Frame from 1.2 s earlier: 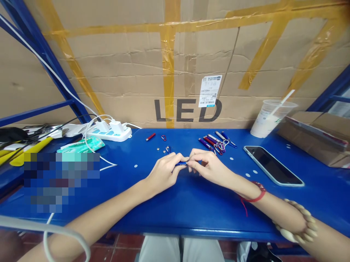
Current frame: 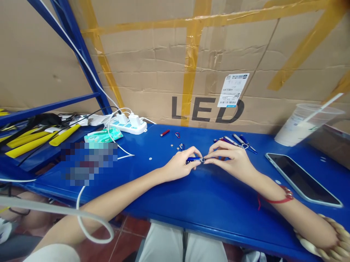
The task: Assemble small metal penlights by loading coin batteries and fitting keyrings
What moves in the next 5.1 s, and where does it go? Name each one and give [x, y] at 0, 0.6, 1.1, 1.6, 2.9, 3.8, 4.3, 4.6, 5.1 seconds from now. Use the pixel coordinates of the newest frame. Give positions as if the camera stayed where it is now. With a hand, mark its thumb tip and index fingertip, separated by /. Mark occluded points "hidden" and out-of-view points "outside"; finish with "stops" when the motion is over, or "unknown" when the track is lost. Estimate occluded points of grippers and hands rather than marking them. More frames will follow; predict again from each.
blue metal penlight body: [193, 159] [196, 163] [196, 162] [193, 158] [195, 161] [182, 147] [189, 150] [188, 150] [182, 147]
small silver penlight cap: [203, 160] [204, 162] [202, 163] [201, 159] [203, 161] [210, 160] [214, 159] stops
left hand: [200, 162]/[201, 161] [199, 164]/[197, 165] [199, 164]/[202, 162] [199, 160]/[202, 158] [201, 162]/[201, 160] [193, 148]/[187, 144] [198, 151]/[197, 151] [200, 153]/[195, 152] [196, 145]/[189, 143]
right hand: [206, 159]/[205, 159] [206, 160]/[205, 162] [203, 161]/[204, 165] [203, 160]/[204, 156] [205, 157]/[206, 163] [206, 159]/[203, 154] [210, 150]/[209, 149] [211, 149]/[211, 149] [199, 161]/[200, 161]

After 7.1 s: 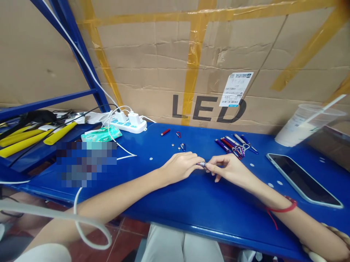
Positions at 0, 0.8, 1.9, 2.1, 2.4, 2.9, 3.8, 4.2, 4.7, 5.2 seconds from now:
blue metal penlight body: [199, 164] [197, 154] [199, 167] [197, 166] [197, 162] [197, 159] [198, 158] [201, 159] stops
small silver penlight cap: [216, 160] [216, 160] [205, 168] [204, 167] [203, 162] [203, 159] hidden hidden hidden hidden
left hand: [203, 166]/[205, 164] [201, 155]/[204, 154] [204, 168]/[207, 171] [202, 167]/[205, 165] [201, 164]/[205, 161] [205, 160]/[206, 161] [205, 161]/[201, 155] [206, 164]/[202, 157] [201, 160]/[203, 159] [203, 163]/[206, 160]
right hand: [202, 168]/[207, 172] [235, 137]/[247, 126] [208, 165]/[209, 168] [206, 165]/[206, 167] [206, 162]/[205, 163] [207, 162]/[203, 159] [206, 158]/[201, 154] [207, 157]/[204, 156] [208, 159]/[201, 157] [211, 158]/[211, 158]

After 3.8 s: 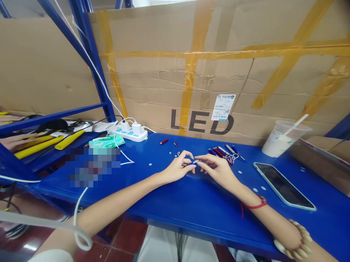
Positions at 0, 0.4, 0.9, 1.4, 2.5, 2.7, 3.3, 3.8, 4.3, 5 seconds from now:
left hand: [197, 166]/[194, 161] [198, 169]/[195, 163] [194, 166]/[196, 165] [195, 168]/[199, 165] [193, 168]/[194, 166] [194, 166]/[196, 164] [195, 166]/[198, 165] [194, 170]/[192, 172] [193, 163]/[197, 161] [196, 170]/[194, 171]
right hand: [197, 163]/[194, 160] [198, 163]/[196, 163] [199, 163]/[194, 162] [201, 162]/[202, 164] [195, 164]/[196, 165] [196, 163]/[196, 163] [198, 164]/[198, 164] [198, 168]/[199, 171] [198, 164]/[199, 162] [201, 165]/[200, 168]

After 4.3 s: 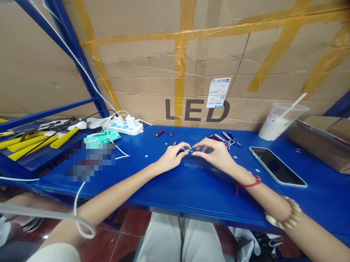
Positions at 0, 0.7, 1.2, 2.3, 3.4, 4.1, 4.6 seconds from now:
left hand: [187, 152]/[191, 150] [190, 158]/[188, 159] [190, 158]/[193, 155] [180, 155]/[183, 149] [180, 151]/[173, 151] [170, 151]/[169, 148] [187, 151]/[190, 151]
right hand: [192, 153]/[193, 150] [195, 153]/[194, 156] [192, 155]/[195, 158] [196, 147]/[194, 147] [195, 148]/[193, 148] [195, 149]/[192, 149] [192, 150]/[190, 148]

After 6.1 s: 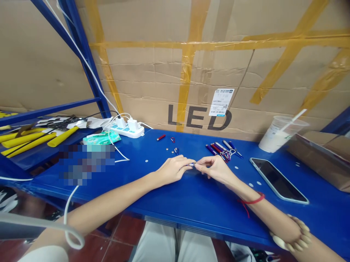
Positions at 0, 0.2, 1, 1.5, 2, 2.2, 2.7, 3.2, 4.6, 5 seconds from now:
blue metal penlight body: [189, 165] [189, 164] [187, 162] [187, 166] [188, 164] [187, 161] [185, 159] [183, 159] [186, 159] [190, 164]
small silver penlight cap: [194, 165] [194, 164] [195, 163] [193, 166] [194, 164] [193, 161] [195, 169] [196, 165] [191, 158] [192, 163]
left hand: [191, 166]/[196, 164] [191, 165]/[197, 163] [194, 164]/[195, 165] [190, 167]/[190, 169] [190, 166]/[193, 165] [192, 163]/[194, 161] [192, 161]/[193, 161] [190, 159]/[191, 158] [191, 160]/[193, 160] [191, 163]/[193, 164]
right hand: [192, 166]/[194, 168] [191, 165]/[194, 168] [198, 160]/[196, 163] [194, 164]/[195, 167] [193, 163]/[195, 166] [193, 161]/[196, 163] [198, 161]/[197, 157] [197, 165]/[196, 166] [192, 158]/[192, 164] [190, 165]/[195, 170]

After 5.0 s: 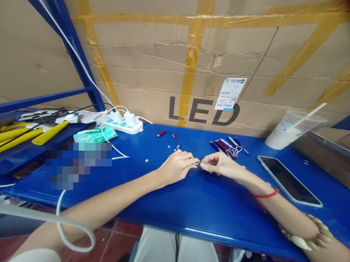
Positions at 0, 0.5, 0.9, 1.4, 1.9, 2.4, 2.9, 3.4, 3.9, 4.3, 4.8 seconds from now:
blue metal penlight body: [195, 164] [192, 159] [189, 158] [194, 164] [194, 165] [190, 161] [189, 164] [193, 166] [188, 157] [190, 159] [192, 163]
small silver penlight cap: [200, 165] [200, 160] [199, 159] [200, 165] [199, 165] [198, 165] [197, 166] [198, 168] [194, 156] [198, 160] [199, 164]
left hand: [197, 164]/[199, 164] [195, 161]/[199, 158] [195, 158]/[198, 159] [198, 165]/[204, 160] [196, 165]/[205, 157] [200, 164]/[204, 157] [195, 165]/[203, 155] [194, 164]/[200, 164] [194, 157]/[197, 157] [197, 161]/[200, 161] [197, 165]/[203, 163]
right hand: [197, 167]/[201, 171] [196, 161]/[199, 167] [203, 160]/[200, 158] [200, 162]/[201, 163] [198, 164]/[199, 167] [199, 160]/[200, 160] [197, 163]/[199, 167] [195, 166]/[198, 174] [199, 155]/[200, 156] [204, 159]/[197, 158] [202, 162]/[199, 161]

